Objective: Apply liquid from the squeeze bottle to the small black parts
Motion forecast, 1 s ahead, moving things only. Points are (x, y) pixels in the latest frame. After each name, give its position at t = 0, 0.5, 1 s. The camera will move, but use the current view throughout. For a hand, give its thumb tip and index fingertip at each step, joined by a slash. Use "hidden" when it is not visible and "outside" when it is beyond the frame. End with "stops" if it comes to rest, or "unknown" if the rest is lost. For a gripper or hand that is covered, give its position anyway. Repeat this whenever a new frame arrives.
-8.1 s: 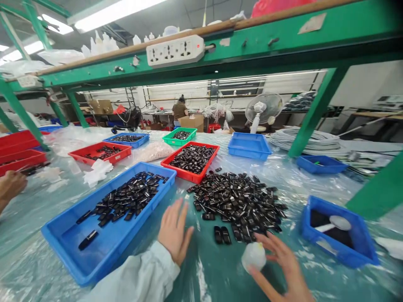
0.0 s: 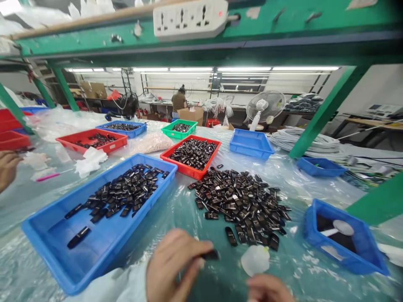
left hand: (194, 253)/(207, 243) (198, 221)/(203, 206) (206, 198)/(205, 197)

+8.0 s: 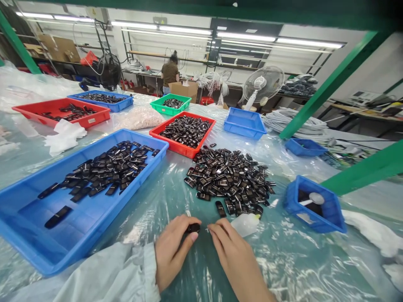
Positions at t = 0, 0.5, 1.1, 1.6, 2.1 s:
small black plastic part: (193, 228) (196, 232) (196, 234) (201, 245) (204, 253)
left hand: (196, 231)/(202, 226) (197, 234)/(204, 228) (197, 237)/(205, 229) (203, 248)/(213, 242) (209, 260)/(219, 246)
right hand: (215, 231)/(206, 228) (213, 236)/(201, 232) (214, 240)/(204, 244) (210, 245)/(211, 250) (209, 249)/(214, 251)

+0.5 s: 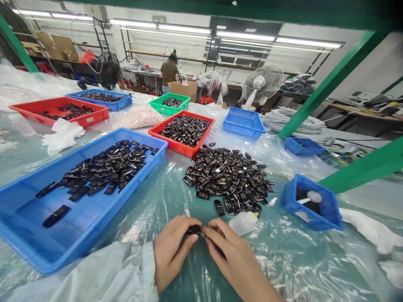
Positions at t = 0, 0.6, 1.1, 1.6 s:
small black plastic part: (194, 230) (194, 232) (200, 243) (202, 251)
left hand: (195, 233)/(203, 227) (196, 235)/(203, 227) (201, 246)/(211, 240) (207, 257)/(217, 244)
right hand: (211, 234)/(200, 231) (212, 238)/(203, 242) (208, 243)/(209, 248) (207, 247)/(213, 249)

